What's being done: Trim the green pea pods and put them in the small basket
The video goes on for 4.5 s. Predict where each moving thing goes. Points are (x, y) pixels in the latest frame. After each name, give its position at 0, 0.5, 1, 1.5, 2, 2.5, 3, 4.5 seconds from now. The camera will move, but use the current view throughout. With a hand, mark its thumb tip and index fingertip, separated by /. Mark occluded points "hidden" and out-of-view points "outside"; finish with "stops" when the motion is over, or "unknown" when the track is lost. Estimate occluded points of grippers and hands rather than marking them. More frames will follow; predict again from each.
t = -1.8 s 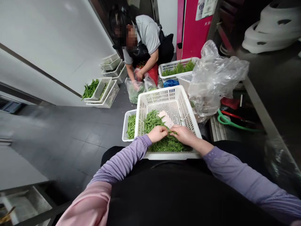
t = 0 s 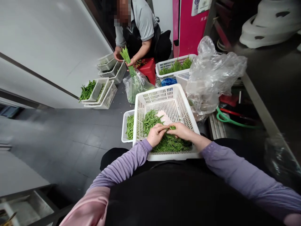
bunch of green pea pods: (172, 128) (173, 129) (176, 124) (175, 128) (187, 119) (176, 126) (176, 127) (202, 114)
left hand: (166, 130)/(169, 128) (166, 129)/(165, 129) (168, 132)/(169, 134) (169, 128)/(167, 133) (166, 137)/(168, 136) (172, 133)/(167, 133) (171, 127)/(170, 130) unknown
right hand: (169, 130)/(168, 129) (169, 131)/(169, 130) (171, 125)/(170, 123) (169, 130)/(171, 131) (184, 112)/(184, 111) (170, 129)/(171, 127) (174, 128)/(172, 128) (197, 104)/(198, 108)

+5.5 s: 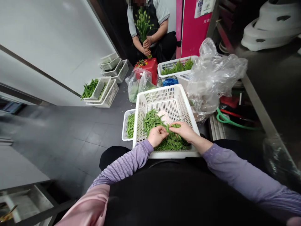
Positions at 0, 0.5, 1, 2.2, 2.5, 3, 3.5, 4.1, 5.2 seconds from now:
bunch of green pea pods: (175, 126) (174, 130) (179, 124) (194, 117) (187, 122) (177, 123) (172, 130) (176, 127) (190, 120)
left hand: (169, 134)/(166, 133) (168, 128)/(167, 131) (164, 136)/(164, 138) (162, 142)/(167, 139) (162, 130)/(163, 130) (164, 128)/(163, 127) (170, 129)/(167, 131) (165, 137)/(165, 140) (164, 140)/(165, 138)
right hand: (169, 129)/(169, 127) (171, 130)/(169, 129) (172, 126)/(172, 124) (190, 109)/(190, 110) (178, 116)/(181, 116) (170, 127)/(172, 125) (169, 131)/(167, 129) (172, 128)/(169, 126) (184, 111)/(186, 113)

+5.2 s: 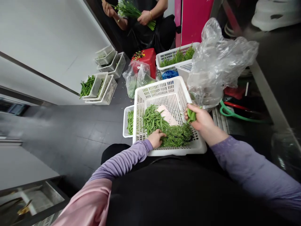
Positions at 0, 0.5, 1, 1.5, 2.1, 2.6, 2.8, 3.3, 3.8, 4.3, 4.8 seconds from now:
bunch of green pea pods: (191, 116) (175, 121) (171, 128) (177, 122) (178, 124) (188, 117) (186, 120) (172, 133) (174, 128) (178, 124) (179, 120)
left hand: (164, 136)/(166, 134) (160, 126)/(160, 127) (164, 127)/(163, 129) (166, 134)/(167, 129) (168, 126)/(168, 132) (174, 141)/(175, 140) (168, 131)/(168, 133) (167, 130)/(165, 134) (170, 129)/(168, 135) (166, 137)/(166, 140) (166, 132)/(164, 137)
right hand: (185, 107)/(186, 108) (169, 126)/(170, 122) (168, 130)/(168, 128) (170, 122)/(171, 119) (172, 121)/(173, 120) (184, 109)/(185, 108) (177, 117)/(178, 115) (169, 135)/(165, 133) (170, 132)/(167, 128) (172, 128)/(173, 125) (172, 124)/(171, 120)

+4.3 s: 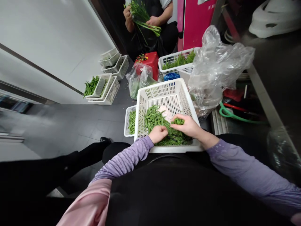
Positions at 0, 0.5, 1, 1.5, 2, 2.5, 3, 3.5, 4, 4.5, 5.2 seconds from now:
bunch of green pea pods: (178, 121) (179, 118) (188, 115) (184, 120) (177, 128) (178, 131) (179, 131) (187, 114) (182, 120) (174, 125) (181, 116)
left hand: (166, 134)/(166, 137) (167, 129)/(165, 134) (160, 132)/(162, 131) (161, 125)/(160, 126) (169, 123)/(168, 126) (164, 128)/(166, 128) (160, 130)/(162, 130) (162, 136)/(163, 138) (161, 126)/(162, 127) (168, 122)/(167, 124) (165, 125)/(164, 129)
right hand: (172, 125)/(173, 123) (173, 121)/(172, 118) (182, 109)/(183, 109) (176, 115)/(177, 114) (169, 123)/(171, 124) (170, 127)/(172, 125) (169, 130)/(171, 131) (180, 109)/(179, 110) (174, 116)/(175, 115) (170, 126)/(167, 125) (174, 119)/(172, 115)

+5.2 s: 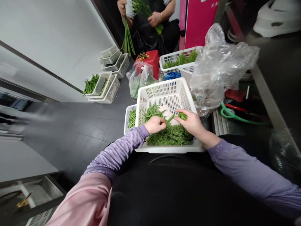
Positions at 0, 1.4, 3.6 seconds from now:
bunch of green pea pods: (182, 116) (173, 124) (143, 123)
left hand: (166, 125)/(165, 129) (169, 122)/(167, 123) (155, 145)/(157, 143)
right hand: (175, 119)/(173, 114) (169, 126)/(168, 124) (138, 118)/(139, 118)

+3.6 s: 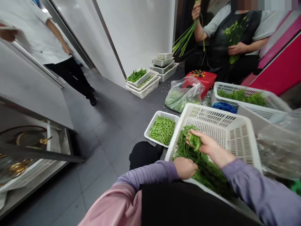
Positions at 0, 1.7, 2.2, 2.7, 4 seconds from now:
right hand: (190, 132)/(191, 132) (249, 174)/(250, 173) (249, 175)/(250, 173) (253, 168)/(252, 166) (230, 176)/(221, 172)

